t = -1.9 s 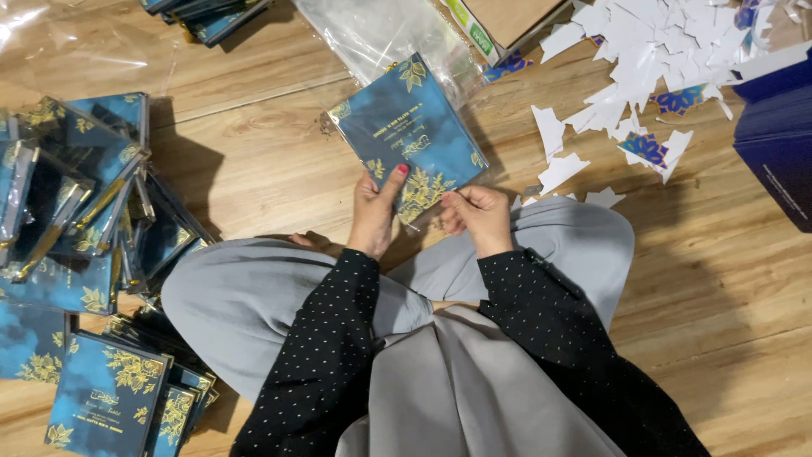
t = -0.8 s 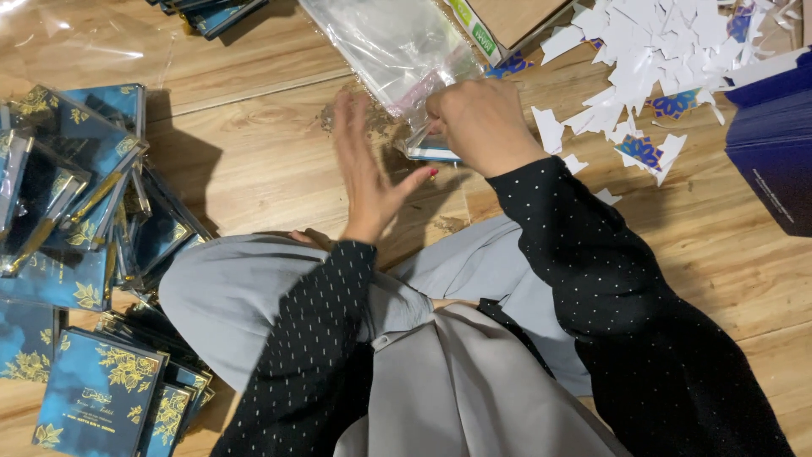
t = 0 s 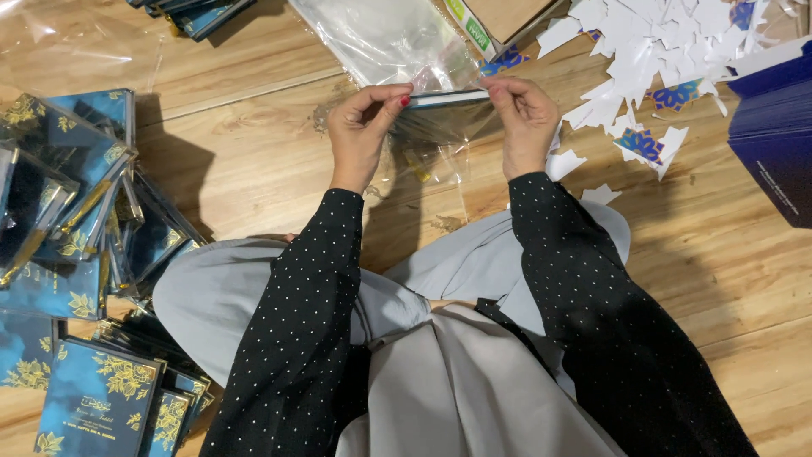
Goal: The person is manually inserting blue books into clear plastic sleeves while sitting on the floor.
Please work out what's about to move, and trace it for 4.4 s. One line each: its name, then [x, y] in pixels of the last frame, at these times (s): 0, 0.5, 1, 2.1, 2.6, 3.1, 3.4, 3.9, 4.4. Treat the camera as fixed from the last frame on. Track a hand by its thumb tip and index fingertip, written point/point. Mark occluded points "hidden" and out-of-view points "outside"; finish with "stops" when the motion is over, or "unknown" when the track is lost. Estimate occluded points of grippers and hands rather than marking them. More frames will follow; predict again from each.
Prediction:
blue book with gold leaves: [441, 112] [412, 90] [392, 84] [420, 197] [425, 205] [416, 209] [410, 213] [416, 212] [416, 206]
clear plastic sleeve: [439, 127] [413, 79] [391, 62] [418, 181] [423, 185] [416, 190] [406, 197] [413, 193] [410, 188]
left hand: [404, 99]/[405, 90] [363, 56]/[366, 52] outside/[330, 4] [377, 142]/[375, 144] [371, 124]/[373, 124] [361, 120]/[363, 114] [355, 124]/[357, 118] [363, 126]/[367, 121] [336, 128]/[339, 124]
right hand: [493, 88]/[491, 85] [473, 29]/[468, 37] [446, 70]/[463, 61] [448, 126]/[447, 126] [467, 128]/[464, 136] [394, 130]/[386, 124] [355, 117]/[359, 115] [393, 90]/[390, 88] [652, 118]/[642, 115]

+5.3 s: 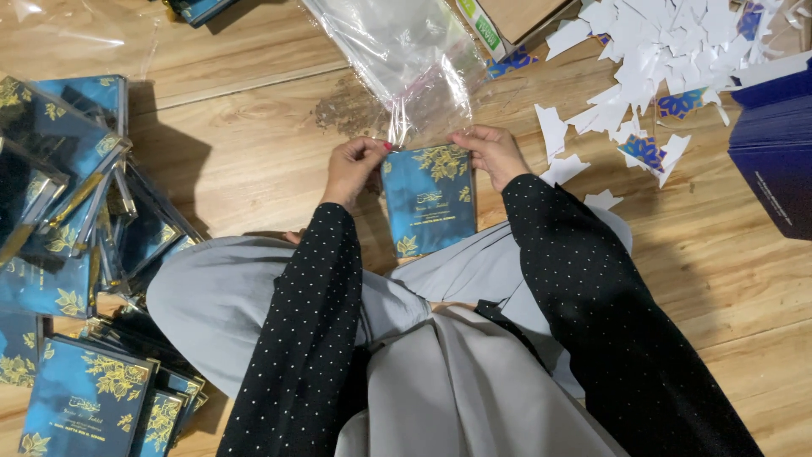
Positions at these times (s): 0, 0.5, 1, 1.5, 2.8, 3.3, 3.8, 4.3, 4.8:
blue book with gold leaves: [429, 201] [421, 197] [420, 198] [420, 206] [131, 129] [57, 60] outside stops
clear plastic sleeve: [429, 188] [420, 187] [420, 195] [420, 205] [126, 122] [53, 56] outside stops
clear plastic sleeve: hidden hidden hidden hidden hidden hidden [372, 42] [428, 126] [377, 166]
left hand: [394, 150]/[390, 147] [380, 140]/[376, 131] [379, 186]/[375, 192] [380, 208]/[376, 210] [58, 125]/[42, 148] unknown
right hand: [450, 138]/[452, 137] [444, 129]/[450, 120] [458, 180]/[464, 184] [460, 199]/[468, 203] [463, 169]/[462, 156] [451, 114]/[460, 93] [469, 90]/[471, 93] [529, 83]/[516, 102] [450, 143]/[445, 144]

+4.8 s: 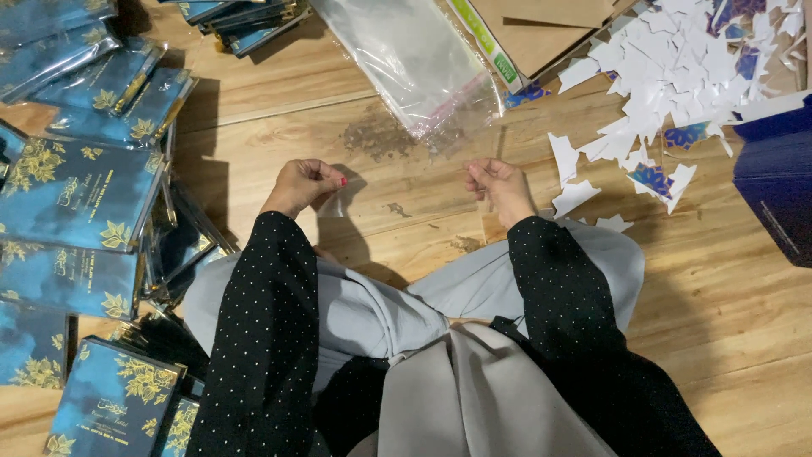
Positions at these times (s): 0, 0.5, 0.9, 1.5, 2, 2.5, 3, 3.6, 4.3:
blue book with gold leaves: outside outside outside outside [452, 200] [473, 232] [415, 164] [447, 159] [504, 202]
clear plastic sleeve: [409, 184] [397, 180] [371, 172] [365, 179] [365, 179] [365, 179] [365, 179] [365, 179] [359, 184]
left hand: [348, 186]/[343, 178] [321, 184]/[303, 180] outside outside [400, 192]/[399, 166] [410, 205]/[449, 255] [415, 179]/[404, 174] [426, 147]/[420, 148] [437, 194]/[422, 190]
right hand: [472, 165]/[467, 167] [460, 177]/[460, 175] [444, 192]/[445, 186] [484, 155]/[484, 148] [481, 221]/[495, 222] [490, 211]/[485, 204] [533, 169]/[480, 168] [530, 180]/[531, 126] [527, 166]/[533, 179]

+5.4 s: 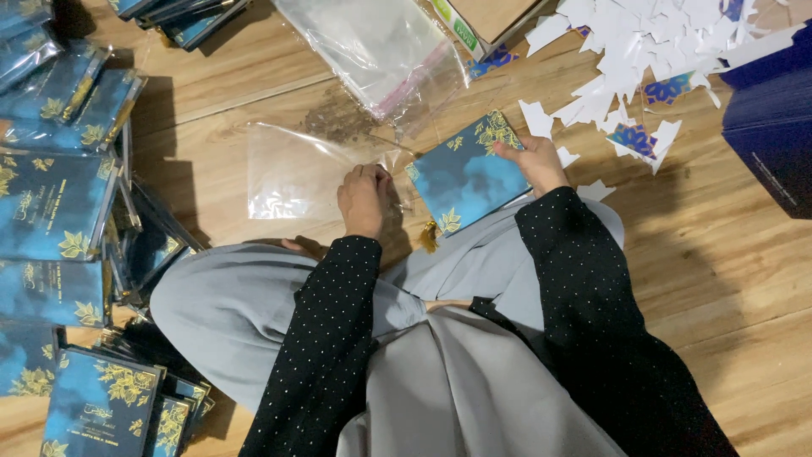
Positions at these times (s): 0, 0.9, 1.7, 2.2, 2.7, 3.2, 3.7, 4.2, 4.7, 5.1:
blue book with gold leaves: [469, 174] [485, 153] [460, 143] stops
clear plastic sleeve: [324, 174] [314, 117] [364, 156] [384, 182] [437, 181] [336, 142] [316, 172] [320, 170] [319, 161] [302, 156]
left hand: [385, 180]/[382, 181] [284, 106]/[281, 109] [350, 155]/[342, 150] [371, 164]/[362, 147] [414, 210]/[434, 219] [275, 170]/[251, 149] [384, 180]/[377, 182] [362, 186]/[368, 177] [360, 191]/[356, 157] [346, 179]/[341, 172]
right hand: [495, 140]/[502, 147] [525, 128]/[528, 140] [481, 133]/[512, 114] [404, 168]/[401, 163] [462, 153]/[459, 150] [418, 156]/[418, 155] [386, 179]/[388, 180] [377, 187]/[377, 185] [378, 180]/[377, 166] [371, 185]/[363, 186]

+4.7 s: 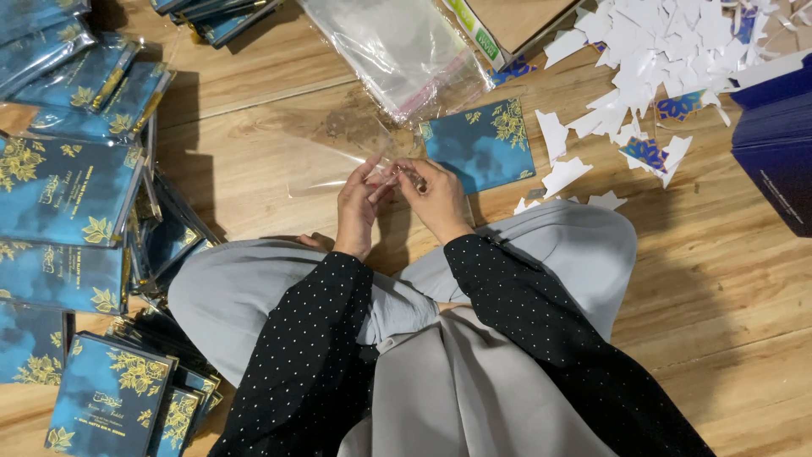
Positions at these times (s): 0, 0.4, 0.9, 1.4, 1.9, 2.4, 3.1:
blue book with gold leaves: [478, 147] [478, 147] [478, 147] [478, 147] [478, 147] [475, 145] [460, 165]
clear plastic sleeve: [343, 155] [324, 150] [306, 153] [317, 157] [328, 148] [313, 137] [330, 160]
left hand: [381, 186]/[377, 154] [366, 175]/[362, 168] [411, 181]/[374, 176] [368, 183]/[368, 173] [378, 169]/[382, 173] [332, 152]/[325, 148] [397, 181]/[404, 164]
right hand: [398, 178]/[397, 163] [388, 183]/[380, 183] [396, 182]/[389, 189] [399, 179]/[400, 176] [414, 171]/[409, 172] [484, 129]/[522, 118] [493, 142]/[512, 144]

